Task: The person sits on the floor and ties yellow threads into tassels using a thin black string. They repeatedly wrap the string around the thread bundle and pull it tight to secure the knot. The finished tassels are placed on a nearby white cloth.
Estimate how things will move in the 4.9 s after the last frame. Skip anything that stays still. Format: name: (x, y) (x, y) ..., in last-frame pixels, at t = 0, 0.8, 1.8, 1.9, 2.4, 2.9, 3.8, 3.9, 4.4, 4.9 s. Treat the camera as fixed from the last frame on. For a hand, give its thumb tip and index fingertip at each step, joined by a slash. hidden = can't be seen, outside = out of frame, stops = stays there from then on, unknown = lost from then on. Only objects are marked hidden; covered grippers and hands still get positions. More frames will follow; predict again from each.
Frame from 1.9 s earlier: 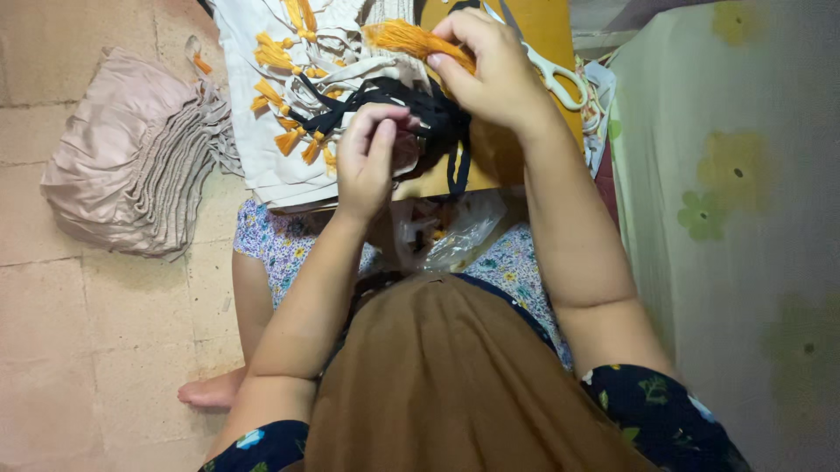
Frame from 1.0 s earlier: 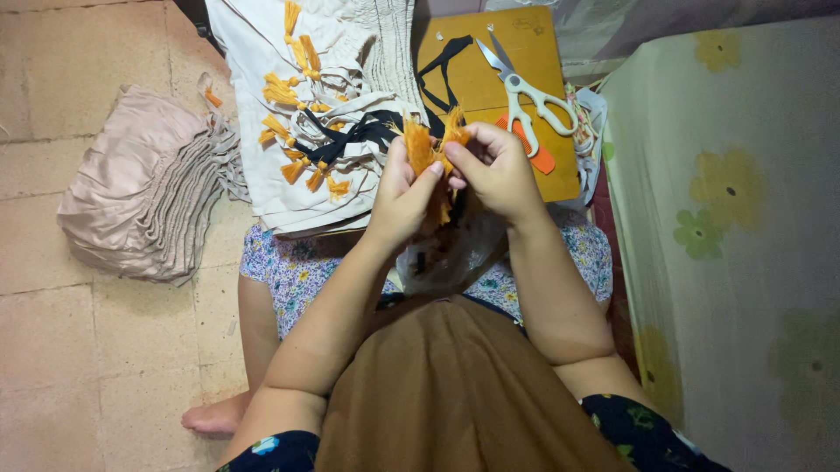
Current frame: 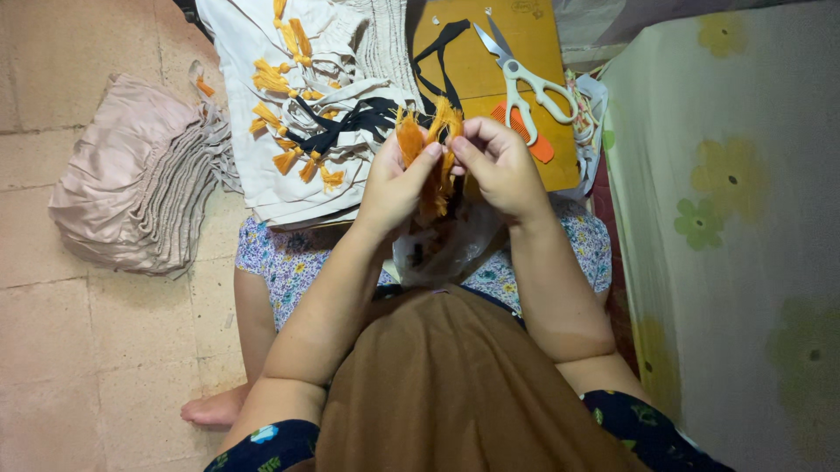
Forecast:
large yellow thread bundle: (428, 160) (369, 151) (436, 169) (433, 165) (356, 100) (373, 100) stops
small yellow tassel bunch: hidden hidden (462, 135) (468, 136) (520, 125) (474, 129) (436, 135) (436, 136) (425, 142) (383, 101)
thin bunch of yellow threads: hidden (513, 147) hidden hidden (476, 147) stops
left hand: (435, 147)/(431, 140) (364, 118)/(369, 124) (435, 148)/(448, 145) (429, 142)/(442, 143) (359, 112)/(370, 95) (473, 145)/(467, 124) (433, 119)/(450, 130) (433, 118)/(449, 131) (424, 126)/(439, 140) (385, 114)/(399, 127)
right hand: (452, 138)/(450, 145) (511, 120)/(515, 121) (468, 120)/(465, 134) (476, 118)/(471, 130) (518, 113)/(516, 125) (479, 119)/(467, 106) (482, 122)/(466, 105) (481, 121)/(454, 107) (461, 125)/(457, 123) (512, 162)/(510, 172)

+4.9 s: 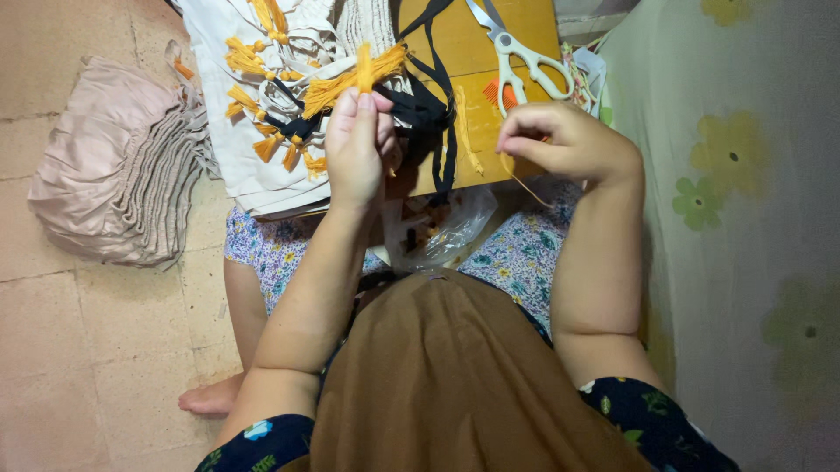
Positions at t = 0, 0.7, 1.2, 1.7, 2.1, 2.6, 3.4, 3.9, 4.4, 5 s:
small yellow tassel bunch: (365, 81) (430, 109) (434, 110) (434, 109) (416, 101) (344, 77) (437, 156) (438, 124) stops
left hand: (367, 95)/(383, 109) (427, 117)/(441, 130) (435, 123)/(440, 133) (434, 119)/(444, 128) (416, 113)/(427, 126) (349, 90)/(366, 102) (409, 103)/(471, 117) (424, 136)/(434, 158) stops
right hand: (503, 144)/(501, 155) (480, 95)/(470, 93) (442, 110)/(444, 113) (443, 109)/(447, 113) (453, 103)/(450, 105) (519, 157)/(517, 169) (438, 127)/(417, 113) (458, 119)/(440, 69) (432, 133)/(408, 109) (453, 96)/(448, 99)

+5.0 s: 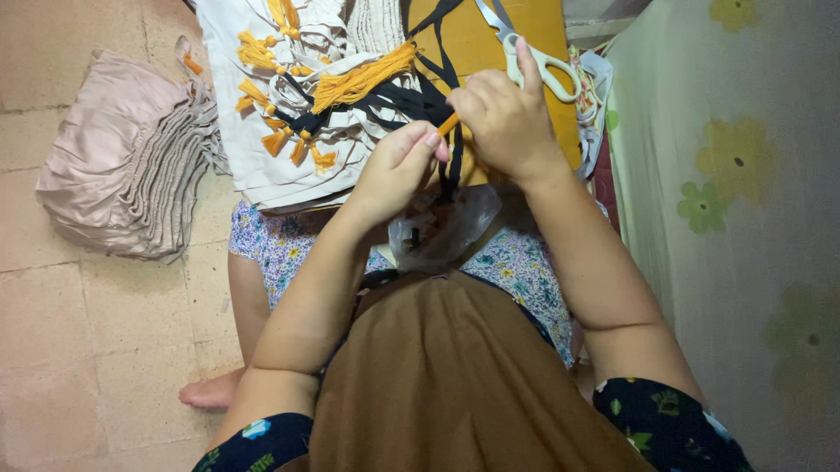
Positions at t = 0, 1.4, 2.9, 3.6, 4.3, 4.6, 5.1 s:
small yellow tassel bunch: (448, 125) (440, 126) (454, 123) (477, 109) (488, 101) (480, 111) (451, 129)
black drawstring: hidden hidden hidden (431, 118) (433, 153) (364, 108) (409, 131)
left hand: (435, 135)/(442, 158) (439, 130)/(462, 124) (446, 154)/(441, 129) (443, 156)/(445, 152) (417, 157)/(440, 148) (369, 116)/(404, 126) (447, 159)/(441, 146)
right hand: (462, 98)/(457, 101) (444, 119)/(429, 112) (471, 106)/(468, 105) (501, 93)/(502, 87) (513, 91)/(515, 84) (505, 92)/(505, 89) (465, 121)/(461, 109)

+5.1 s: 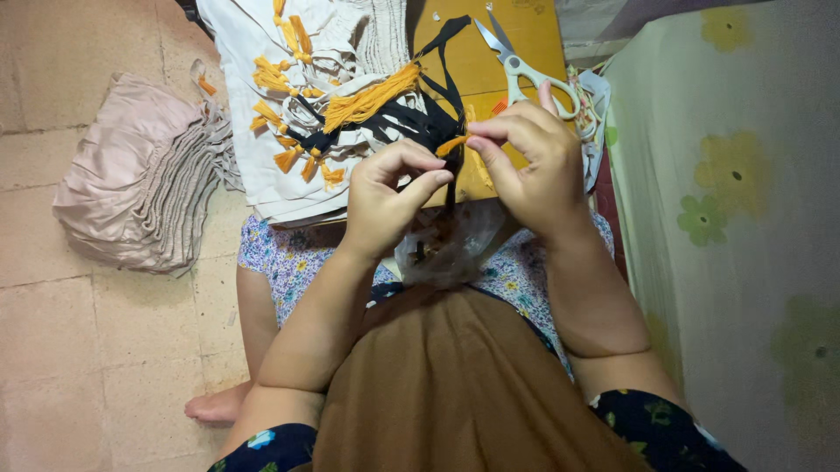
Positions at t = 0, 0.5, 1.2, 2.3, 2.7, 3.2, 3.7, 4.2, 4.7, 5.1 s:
small yellow tassel bunch: (454, 144) (461, 136) (482, 123) (490, 116) (456, 138) (465, 131) (466, 148) (466, 165) (462, 163) (467, 179)
black drawstring: (413, 147) (406, 128) (425, 148) (358, 127) (407, 139) (452, 164) (466, 169) (467, 172) (458, 171) (471, 183)
left hand: (450, 173)/(444, 161) (407, 130)/(405, 127) (464, 195)/(459, 196) (375, 135)/(392, 115) (411, 150)/(428, 149) (453, 173)/(455, 159) (464, 170)/(464, 167) (461, 173)/(452, 174) (462, 170)/(449, 164) (462, 180)/(463, 178)
right hand: (467, 137)/(463, 126) (477, 127)/(479, 127) (506, 118)/(505, 116) (513, 112)/(512, 111) (469, 130)/(469, 123) (477, 130)/(480, 124) (467, 150)/(465, 144) (507, 151)/(460, 164) (509, 178)/(461, 148) (475, 182)/(474, 171)

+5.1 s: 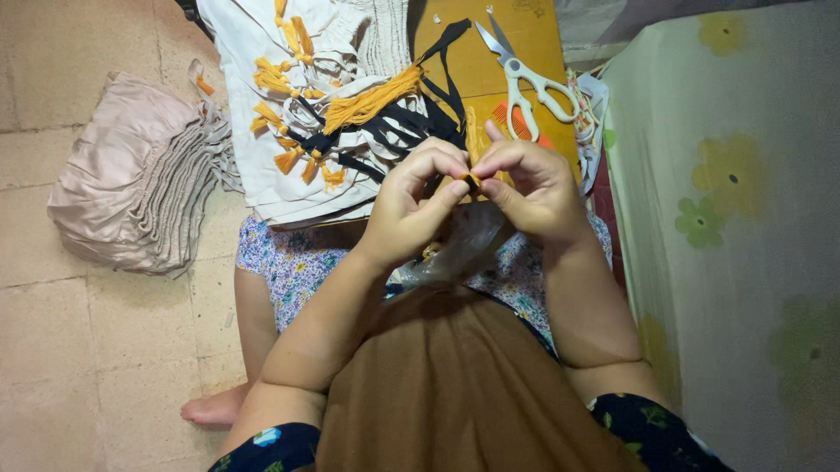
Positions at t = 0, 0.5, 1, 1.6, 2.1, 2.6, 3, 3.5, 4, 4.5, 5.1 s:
small yellow tassel bunch: (470, 181) (469, 169) (470, 180) (452, 174) (466, 161) (466, 165) (458, 159) (469, 134) (493, 121) (475, 144) (465, 146)
black drawstring: (474, 185) (473, 169) (473, 179) (459, 184) (470, 166) (473, 164) (464, 158) (474, 133) (498, 119) (482, 143) (470, 143)
left hand: (465, 182)/(466, 180) (466, 174)/(471, 173) (461, 179)/(466, 176) (447, 185)/(458, 155) (462, 160)/(460, 173) (462, 172)/(456, 182) (452, 167)/(448, 178) (465, 137)/(466, 146) (492, 124)/(488, 136) (476, 145)/(474, 154) (458, 149)/(446, 153)
right hand: (478, 184)/(477, 173) (465, 175)/(476, 170) (477, 192)/(477, 142) (475, 169)/(464, 170) (468, 168)/(464, 154) (505, 126)/(505, 125) (506, 128)/(508, 131) (512, 126)/(516, 103) (522, 91)/(523, 77) (472, 114)/(476, 97) (454, 134)/(462, 107)

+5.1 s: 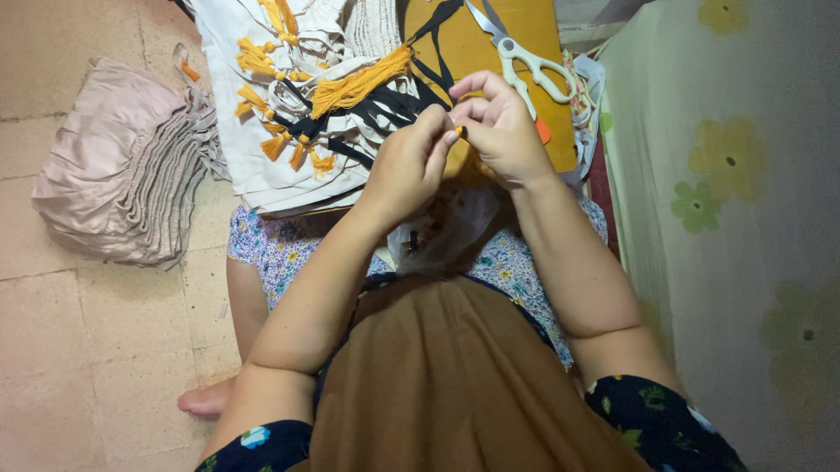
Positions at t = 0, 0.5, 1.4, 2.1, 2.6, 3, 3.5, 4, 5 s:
small yellow tassel bunch: (458, 134) (447, 122) (456, 141) (448, 123) (445, 127) (445, 138) (436, 124) (436, 127) (443, 145)
black drawstring: (463, 131) (451, 118) (460, 143) (451, 123) (447, 123) (439, 128) (428, 135) (428, 142) hidden
left hand: (451, 137)/(439, 142) (437, 120)/(444, 132) (451, 146)/(451, 153) (441, 117)/(443, 132) (438, 123)/(444, 137) (438, 120)/(444, 135) (449, 137)/(428, 126) (431, 133)/(429, 127) (441, 142)/(441, 140)
right hand: (447, 122)/(455, 94) (448, 136)/(451, 111) (455, 121)/(459, 124) (457, 135)/(449, 147) (451, 130)/(452, 125) (443, 125)/(444, 125) (441, 113)/(441, 117) (442, 116)/(442, 118) (440, 131)/(449, 128)

